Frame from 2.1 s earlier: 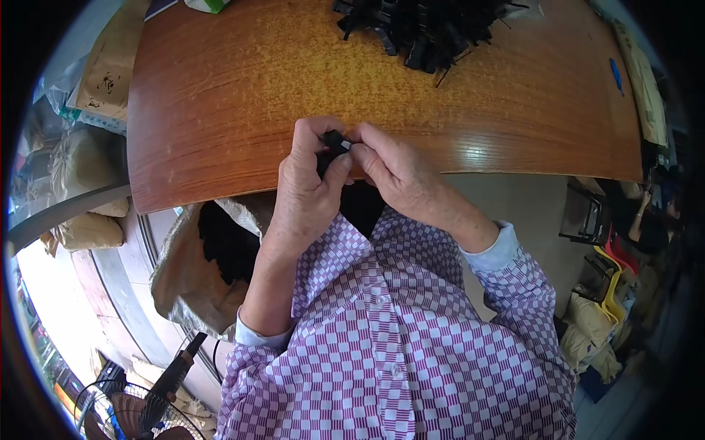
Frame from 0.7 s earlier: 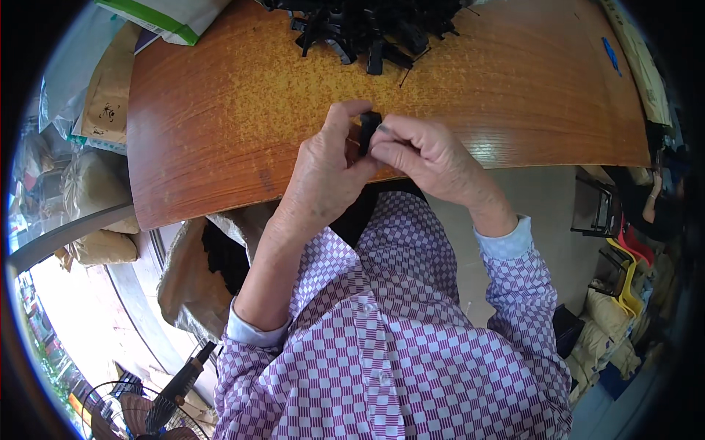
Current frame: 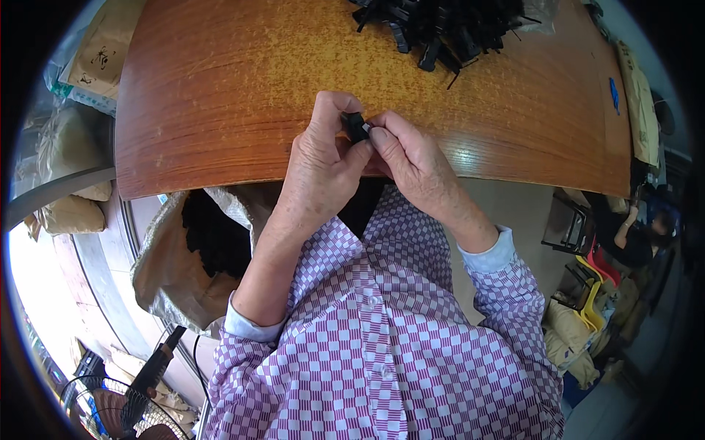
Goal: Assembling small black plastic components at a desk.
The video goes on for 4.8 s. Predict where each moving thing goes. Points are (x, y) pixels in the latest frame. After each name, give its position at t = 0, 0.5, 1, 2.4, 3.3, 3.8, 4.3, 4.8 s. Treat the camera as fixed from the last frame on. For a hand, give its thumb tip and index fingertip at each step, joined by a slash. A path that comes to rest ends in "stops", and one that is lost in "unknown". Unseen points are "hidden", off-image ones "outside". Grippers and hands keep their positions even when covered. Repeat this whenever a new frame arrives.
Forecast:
thin metal trimming blade: (367, 128) (378, 119) (442, 114) hidden (482, 103) (443, 121) (379, 123) (399, 111)
small black plastic part: (354, 126) (356, 119) (402, 137) (186, 216) hidden hidden hidden hidden
small black plastic part: (448, 59) (448, 59) (448, 59) (448, 59) (448, 93) (411, 132) (367, 121) (349, 99)
left hand: (367, 143)/(354, 111) (366, 129)/(356, 101) (392, 130)/(408, 100) (186, 223)/(184, 195) (462, 123)/(436, 84) (414, 148)/(426, 107) (375, 140)/(371, 106) (372, 112)/(363, 87)
right hand: (373, 132)/(366, 136) (382, 122)/(372, 123) (427, 124)/(411, 112) (425, 96)/(426, 71) (474, 108)/(461, 106) (418, 135)/(419, 131) (384, 128)/(378, 130) (404, 116)/(396, 117)

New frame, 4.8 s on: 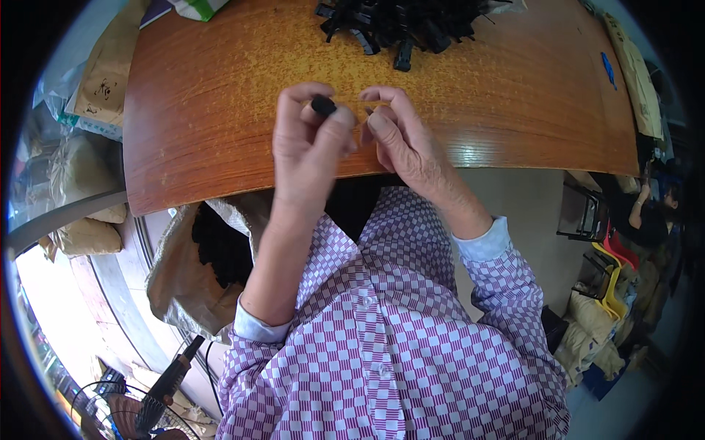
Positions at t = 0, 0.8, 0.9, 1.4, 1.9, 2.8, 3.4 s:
thin metal trimming blade: (369, 111) (408, 115) (404, 113) (333, 122) (316, 141) hidden hidden
small black plastic part: (323, 107) (378, 141) (373, 137) (328, 121) (309, 144) hidden hidden
small black plastic part: (403, 55) (403, 55) (403, 55) (403, 55) (403, 55) (378, 136) (321, 149)
left hand: (343, 115)/(331, 94) (390, 156)/(393, 114) (379, 152)/(385, 110) (325, 137)/(324, 103) (308, 150)/(310, 117) (325, 140)/(343, 132) (324, 158)/(324, 136)
right hand: (374, 115)/(369, 117) (384, 142)/(378, 129) (374, 138)/(372, 122) (337, 122)/(317, 116) (324, 132)/(307, 124) (394, 138)/(384, 117) (347, 155)/(337, 126)

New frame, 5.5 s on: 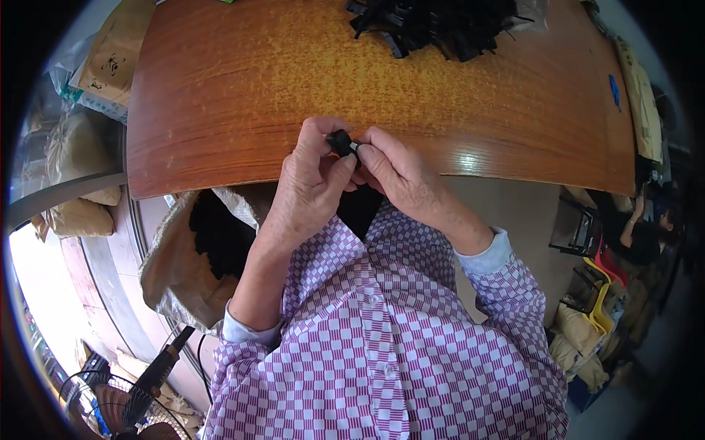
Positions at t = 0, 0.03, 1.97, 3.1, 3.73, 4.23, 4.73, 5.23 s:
thin metal trimming blade: (354, 146) (353, 145) (379, 140) (447, 119) (394, 131) (357, 129) (435, 67) (491, 31)
small black plastic part: (395, 44) (395, 44) (360, 134) (407, 148) (376, 131) (350, 130) (195, 201) hidden
left hand: (351, 158)/(347, 129) (351, 157)/(346, 128) (380, 145)/(371, 120) (404, 132)/(417, 103) (377, 148)/(379, 110) (349, 140)/(354, 104) (200, 209)/(189, 182) (364, 137)/(367, 102)
right hand: (362, 150)/(359, 160) (360, 150)/(358, 159) (388, 142)/(382, 143) (436, 131)/(421, 121) (405, 134)/(378, 132) (363, 130)/(344, 123) (414, 72)/(426, 55) (466, 27)/(467, 36)

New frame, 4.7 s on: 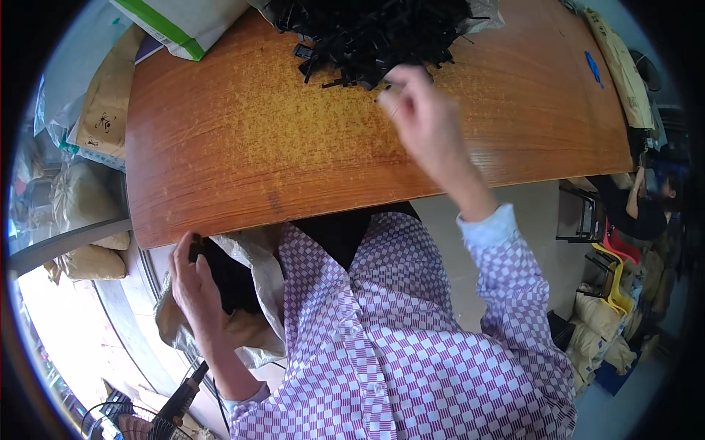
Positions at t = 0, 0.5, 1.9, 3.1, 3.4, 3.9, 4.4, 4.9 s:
thin metal trimming blade: (387, 97) (442, 44) (325, 169) (376, 147) (367, 158) (324, 173) hidden hidden
small black plastic part: hidden (410, 66) (320, 165) (350, 178) (346, 182) (312, 173) (319, 167) (352, 203)
small black plastic part: hidden hidden (403, 83) (403, 83) (403, 83) (403, 83) (403, 83) (394, 103)
left hand: (200, 255)/(188, 232) (331, 176)/(329, 144) (328, 182)/(318, 149) (341, 183)/(342, 147) (352, 197)/(349, 154) (325, 185)/(318, 160) (330, 169)/(322, 160) (365, 157)/(369, 142)
right hand: (370, 105)/(380, 84) (414, 46)/(419, 54) (329, 169)/(316, 159) (364, 161)/(357, 164) (346, 177)/(348, 181) (328, 178)/(331, 188) (355, 150)/(360, 143) (409, 126)/(411, 118)

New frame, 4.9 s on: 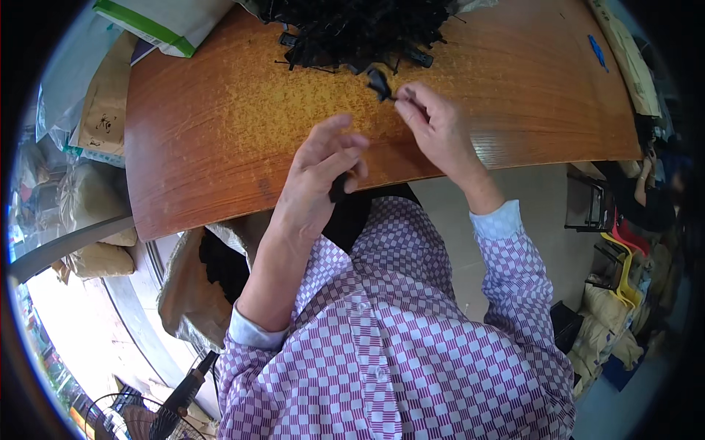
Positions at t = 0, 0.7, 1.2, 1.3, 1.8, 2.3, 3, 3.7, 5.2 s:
thin metal trimming blade: hidden hidden (365, 158) (360, 159) (333, 160) (336, 145) (371, 132) (328, 151) hidden
small black plastic part: (339, 187) (319, 173) hidden hidden hidden hidden (330, 204) hidden hidden
small black plastic part: (379, 84) (330, 141) (305, 147) (310, 150) (318, 157) (325, 150) (353, 168) (321, 149) hidden
small black plastic part: (418, 56) (418, 56) (418, 56) (418, 56) (418, 56) (418, 56) (418, 56) (418, 56) (383, 123)
left hand: (349, 139)/(355, 124) (350, 150)/(328, 113) (328, 154)/(318, 128) (329, 159)/(319, 134) (335, 169)/(328, 146) (332, 156)/(325, 134) (346, 161)/(362, 129) (326, 164)/(322, 134) (338, 126)/(358, 127)
right hand: (398, 106)/(399, 98) (364, 157)/(359, 148) (359, 163)/(355, 150) (353, 164)/(350, 152) (340, 163)/(336, 160) (337, 153)/(337, 147) (360, 154)/(354, 152) (334, 152)/(320, 143) (402, 123)/(400, 101)

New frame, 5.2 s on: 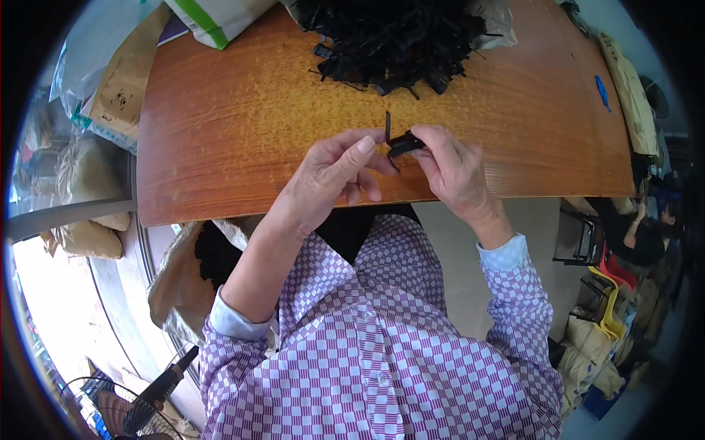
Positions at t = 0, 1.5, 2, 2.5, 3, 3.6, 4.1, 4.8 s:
thin metal trimming blade: hidden (353, 168) (372, 160) (427, 151) (387, 158) (339, 170) (398, 128) (470, 83)
small black plastic part: (405, 143) (350, 167) (377, 156) (363, 150) (361, 176) (329, 171) (189, 232) hidden
left hand: (367, 140)/(381, 144) (350, 180)/(352, 156) (363, 169)/(373, 145) (356, 151)/(356, 127) (370, 191)/(369, 151) (336, 183)/(332, 162) (200, 229)/(192, 219) (348, 171)/(341, 126)
right hand: (420, 145)/(423, 125) (359, 172)/(347, 159) (374, 162)/(364, 149) (400, 160)/(394, 150) (367, 172)/(367, 176) (342, 176)/(340, 180) (426, 104)/(442, 88) (447, 81)/(448, 95)

